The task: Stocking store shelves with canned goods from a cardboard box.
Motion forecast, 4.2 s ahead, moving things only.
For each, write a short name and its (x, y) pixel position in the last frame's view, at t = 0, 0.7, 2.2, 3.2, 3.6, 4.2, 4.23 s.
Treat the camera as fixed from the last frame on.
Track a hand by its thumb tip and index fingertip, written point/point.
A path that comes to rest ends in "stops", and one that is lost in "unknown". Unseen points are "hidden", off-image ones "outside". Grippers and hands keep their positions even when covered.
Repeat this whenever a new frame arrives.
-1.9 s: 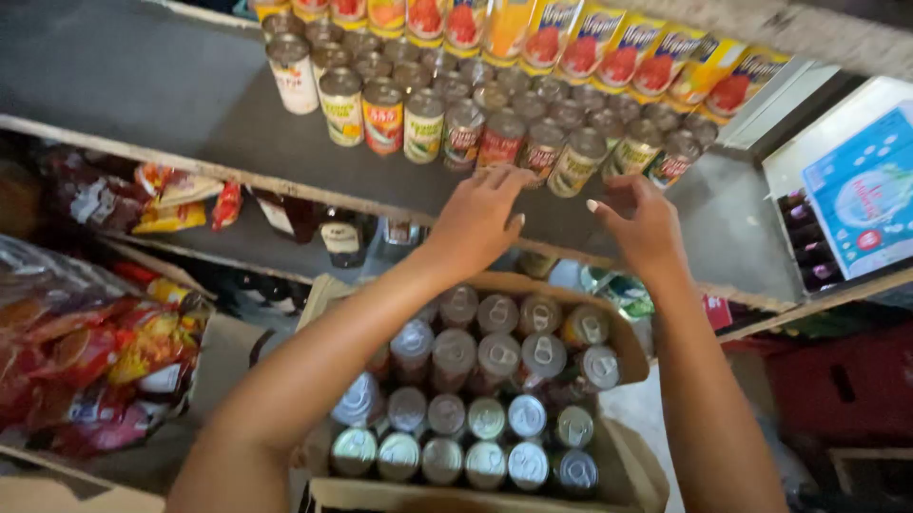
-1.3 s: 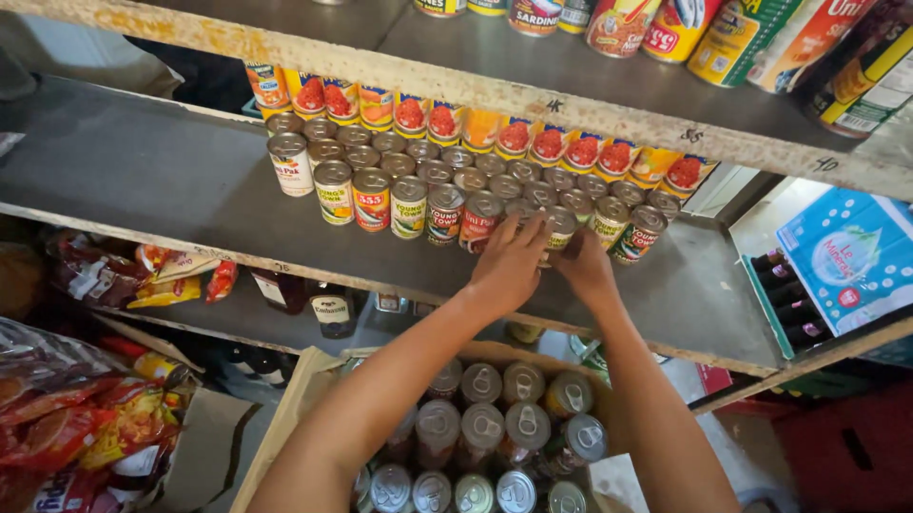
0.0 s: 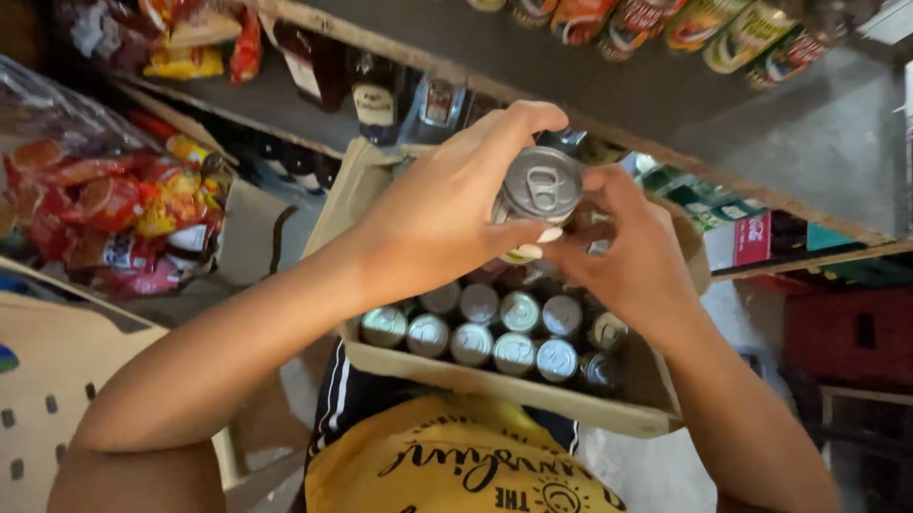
cream and green sardine can: (539, 197) (444, 279) (460, 263) stops
dark red and green sardine can: outside outside outside (638, 11) (669, 20) (593, 204) (584, 216)
left hand: (542, 231)/(552, 121) (446, 313)/(454, 252) (557, 163)/(580, 79) (616, 60)/outside (652, 59)/outside (591, 248)/(570, 169) (585, 259)/(562, 182)
right hand: (543, 245)/(572, 190) (457, 318)/(473, 266) (616, 160)/(636, 137) (613, 40)/outside (648, 64)/(696, 30) (581, 263)/(616, 206) (573, 272)/(610, 218)

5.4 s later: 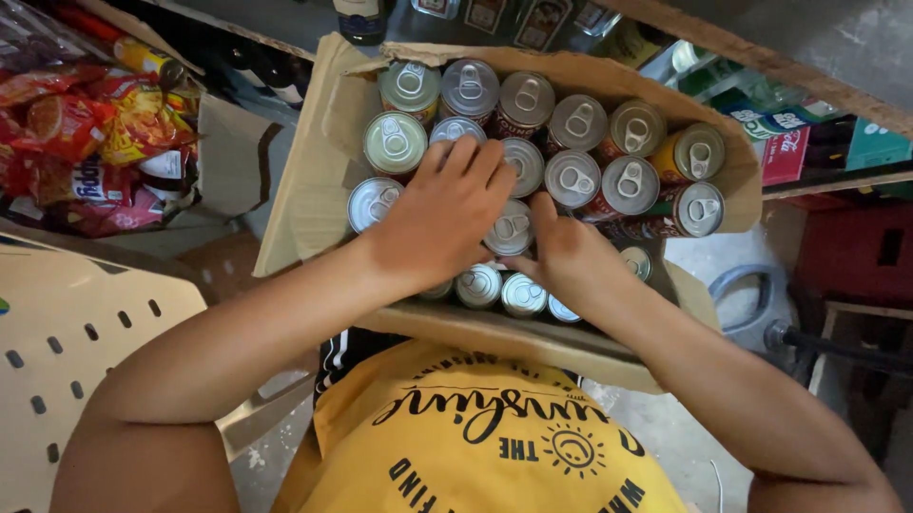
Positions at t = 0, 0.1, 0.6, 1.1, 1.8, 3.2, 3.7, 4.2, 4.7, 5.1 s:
red Uni Pak can: outside outside outside outside outside (636, 245) (599, 246) (580, 254) (579, 252) (590, 244)
left hand: (485, 252)/(505, 174) (487, 252)/(502, 175) (542, 179)/(553, 85) outside outside (619, 283)/(609, 200) (566, 275)/(599, 209) (543, 260)/(599, 210) (542, 265)/(602, 196) (619, 124)/outside
right hand: (505, 267)/(538, 219) (503, 269)/(542, 221) (624, 170)/(635, 142) outside outside (604, 292)/(644, 247) (580, 283)/(606, 208) (568, 286)/(589, 230) (578, 279)/(590, 212) (663, 214)/(687, 173)

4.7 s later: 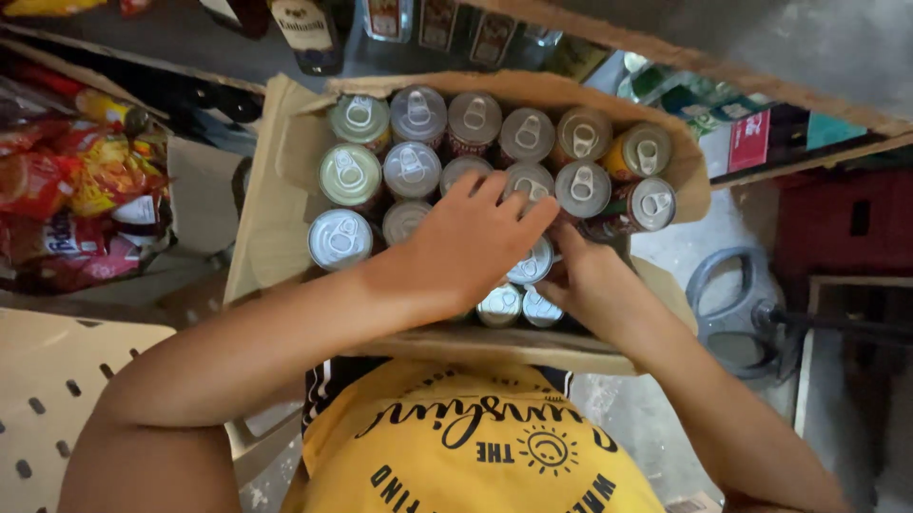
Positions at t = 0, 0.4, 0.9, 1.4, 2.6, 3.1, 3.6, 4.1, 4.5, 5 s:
red Uni Pak can: (529, 259) (517, 238) stops
dark red and green sardine can: outside outside outside outside (710, 22) (661, 206) (608, 245) (596, 244) (588, 247) (583, 231)
left hand: (500, 274)/(546, 206) (545, 142)/(567, 20) outside outside (705, 73)/outside (658, 249)/(652, 164) (578, 275)/(601, 209) (551, 262)/(583, 217) (553, 256)/(584, 215) (595, 201)/(600, 111)
right hand: (540, 284)/(545, 220) (599, 218)/(618, 179) outside outside (651, 110)/(690, 60) (626, 262)/(656, 229) (584, 277)/(607, 220) (581, 276)/(603, 239) (569, 284)/(593, 247) (629, 258)/(657, 203)

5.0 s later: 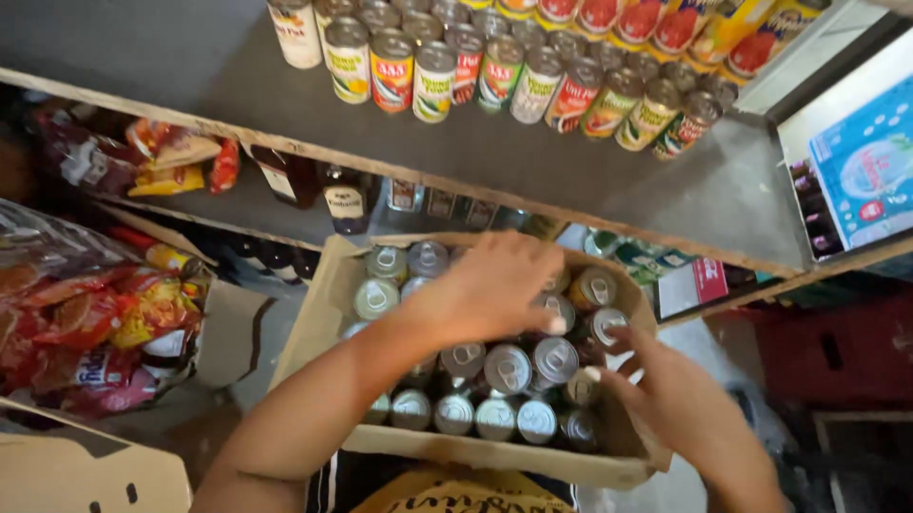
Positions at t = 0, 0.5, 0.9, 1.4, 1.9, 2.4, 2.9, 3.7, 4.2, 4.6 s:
cream and green sardine can: (434, 81) (434, 81) (427, 89) (462, 110) (593, 145) (676, 281) (633, 361) (614, 360) (601, 353) (601, 353)
left hand: (557, 329)/(550, 268) (439, 138)/(413, 88) (435, 148)/(400, 93) (465, 158)/(452, 133) (572, 197)/(558, 140) (663, 321)/(640, 268) (618, 395)/(609, 344) (593, 388)/(587, 347) (601, 242)/(601, 189) (430, 104)/(406, 52)
right hand: (595, 373)/(609, 329) (484, 161)/(496, 126) (431, 120)/(441, 95) (453, 127)/(472, 84) (581, 176)/(609, 143) (661, 330)/(693, 273) (625, 400)/(640, 358) (611, 397)/(624, 340) (668, 252)/(688, 219) (513, 161)/(524, 132)

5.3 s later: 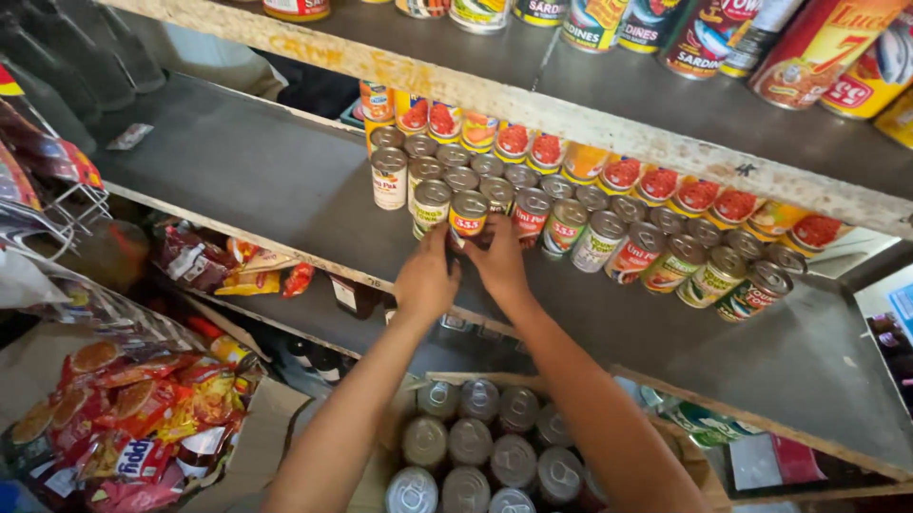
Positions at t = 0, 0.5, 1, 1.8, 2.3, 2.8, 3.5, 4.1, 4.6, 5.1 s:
orange 555 can: (466, 219) (479, 234) (510, 283) outside outside outside outside stops
white and yellow sardine can: (431, 208) (431, 208) (431, 208) (431, 208) (431, 208) (431, 208) (431, 208) (432, 201) (473, 247) (512, 423)
left hand: (457, 266)/(442, 221) (469, 268)/(453, 234) (506, 323)/(488, 268) outside/(412, 512) outside outside (393, 270)/(385, 222) (440, 225)/(411, 182) (472, 270)/(450, 235) (492, 460)/(467, 418)
right hand: (462, 242)/(481, 220) (476, 247)/(506, 219) (505, 311)/(530, 263) outside outside outside (480, 262)/(481, 233) (440, 237)/(460, 189) (472, 264)/(492, 229) (531, 462)/(523, 389)

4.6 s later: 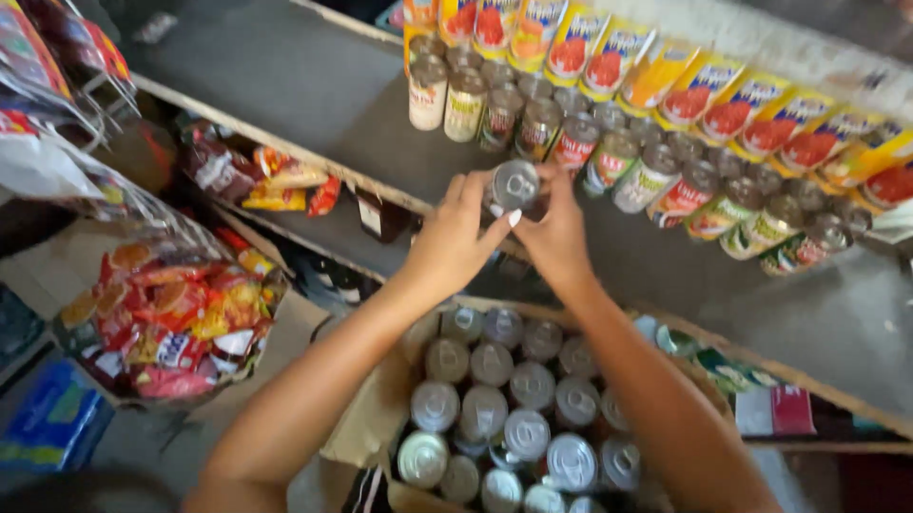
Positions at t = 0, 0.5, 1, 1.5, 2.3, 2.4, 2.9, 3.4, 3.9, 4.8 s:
white and yellow sardine can: (514, 191) (541, 379) (480, 501) (461, 507) outside outside outside outside outside hidden
dark red and green sardine can: (806, 245) (806, 245) (806, 245) (806, 245) (806, 245) (806, 245) (840, 252) (819, 269) (809, 313) outside
left hand: (511, 216)/(491, 177) (522, 409)/(499, 366) outside/(453, 484) outside/(438, 472) (687, 340)/(712, 300) (721, 318)/(755, 287) (824, 277)/(877, 247) (800, 287)/(843, 278) (762, 351)/(834, 333) outside/(605, 451)
right hand: (508, 209)/(534, 173) (555, 411)/(555, 342) outside/(488, 472) outside/(467, 480) (812, 309)/(836, 290) (818, 298)/(854, 286) (790, 266)/(821, 258) (785, 288)/(829, 286) (785, 326)/(841, 291) outside/(584, 467)

